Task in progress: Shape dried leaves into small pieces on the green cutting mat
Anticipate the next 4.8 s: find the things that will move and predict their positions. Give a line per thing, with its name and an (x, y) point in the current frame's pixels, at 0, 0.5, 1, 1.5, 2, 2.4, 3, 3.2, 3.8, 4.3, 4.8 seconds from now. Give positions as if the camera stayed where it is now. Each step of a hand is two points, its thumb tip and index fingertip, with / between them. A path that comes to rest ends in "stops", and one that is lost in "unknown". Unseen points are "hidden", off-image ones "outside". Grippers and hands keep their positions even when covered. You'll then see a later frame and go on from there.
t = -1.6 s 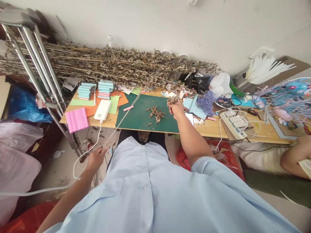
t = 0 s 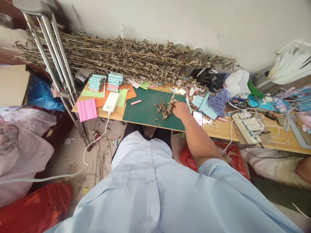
right hand: (176, 108)/(175, 108) (175, 108)/(174, 107) (172, 110)/(171, 104) (168, 115)/(167, 109) (176, 116)/(173, 113) (172, 113)/(170, 112) (165, 111)/(163, 111) (163, 114)/(161, 114) (166, 119)/(163, 120) (163, 129)/(161, 127) (163, 113)/(162, 112)

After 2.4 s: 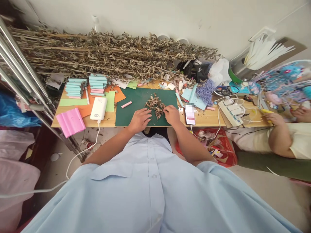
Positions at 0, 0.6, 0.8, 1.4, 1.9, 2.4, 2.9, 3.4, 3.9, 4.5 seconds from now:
left hand: (150, 119)/(153, 117) (153, 114)/(154, 107) (154, 114)/(156, 112) (152, 116)/(152, 117) (150, 108)/(152, 107) (149, 108)/(152, 105) (158, 109)/(159, 103) (157, 111)/(158, 111) (145, 106)/(146, 105) (155, 115)/(158, 113)
right hand: (165, 110)/(163, 110) (158, 111)/(156, 111) (157, 113)/(154, 114) (160, 118)/(158, 119) (159, 128)/(157, 127) (157, 112)/(155, 111) (163, 106)/(162, 107) (159, 110)/(159, 110) (157, 128)/(156, 127) (162, 120)/(160, 116)

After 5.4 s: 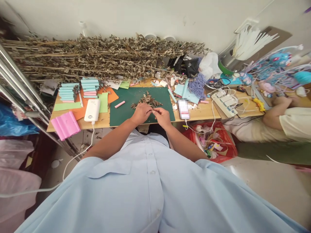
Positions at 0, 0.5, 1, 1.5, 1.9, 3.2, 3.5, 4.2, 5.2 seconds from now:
left hand: (152, 110)/(152, 112) (150, 112)/(150, 114) (150, 111)/(149, 115) (149, 109)/(150, 104) (149, 111)/(149, 115) (143, 114)/(145, 112) (142, 114)/(145, 112) (144, 110)/(146, 103) (142, 106)/(143, 105)
right hand: (153, 111)/(153, 110) (152, 111)/(152, 114) (155, 110)/(155, 113) (156, 110)/(155, 112) (156, 110)/(156, 114) (153, 103)/(151, 97) (154, 97)/(153, 96) (151, 103)/(152, 100) (151, 106)/(150, 106)

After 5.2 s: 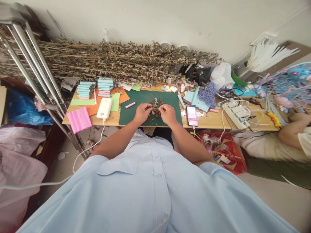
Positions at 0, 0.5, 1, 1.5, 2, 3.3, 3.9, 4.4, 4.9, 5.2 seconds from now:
left hand: (152, 108)/(152, 107) (153, 110)/(154, 108) (152, 108)/(151, 107) (150, 103)/(147, 104) (153, 107)/(150, 104) (155, 109)/(157, 109) (155, 110)/(157, 111) (153, 109)/(155, 111) (152, 109)/(153, 111) (155, 111)/(155, 113)
right hand: (160, 109)/(159, 109) (157, 107)/(155, 108) (156, 108)/(154, 106) (157, 108)/(155, 105) (156, 108)/(156, 105) (157, 106)/(158, 102) (158, 107)/(160, 103) (165, 105)/(167, 102) (158, 118)/(156, 117) (158, 115)/(157, 115)

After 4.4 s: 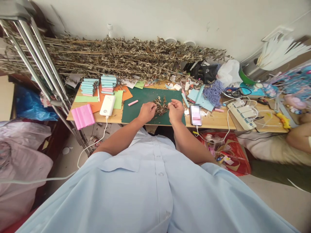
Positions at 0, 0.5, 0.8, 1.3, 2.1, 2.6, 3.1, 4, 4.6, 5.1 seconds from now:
left hand: (156, 108)/(157, 109) (155, 107)/(155, 109) (157, 109)/(158, 111) (156, 111)/(157, 114) (153, 101)/(154, 99) (153, 103)/(154, 100) (163, 104)/(164, 100) (159, 105)/(161, 108) (151, 99)/(153, 100) (152, 102)/(155, 100)
right hand: (168, 104)/(170, 101) (160, 116)/(158, 115) (160, 113)/(160, 113) (166, 108)/(165, 113) (171, 108)/(169, 107) (170, 101)/(170, 97) (163, 99)/(163, 99) (166, 100)/(166, 99) (163, 116)/(163, 116) (166, 116)/(164, 115)

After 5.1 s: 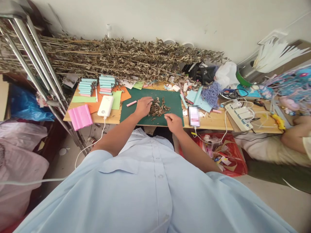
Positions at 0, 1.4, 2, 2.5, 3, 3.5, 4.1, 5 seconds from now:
left hand: (151, 103)/(154, 101) (158, 108)/(158, 110) (150, 102)/(152, 100) (150, 112)/(150, 112) (149, 110)/(150, 108) (157, 102)/(157, 101) (158, 104)/(159, 102) (158, 106)/(159, 106)
right hand: (165, 117)/(163, 116) (165, 105)/(167, 101) (159, 131)/(156, 129) (162, 104)/(160, 100) (162, 102)/(162, 97) (157, 106)/(157, 100) (159, 106)/(158, 104) (162, 105)/(162, 98)

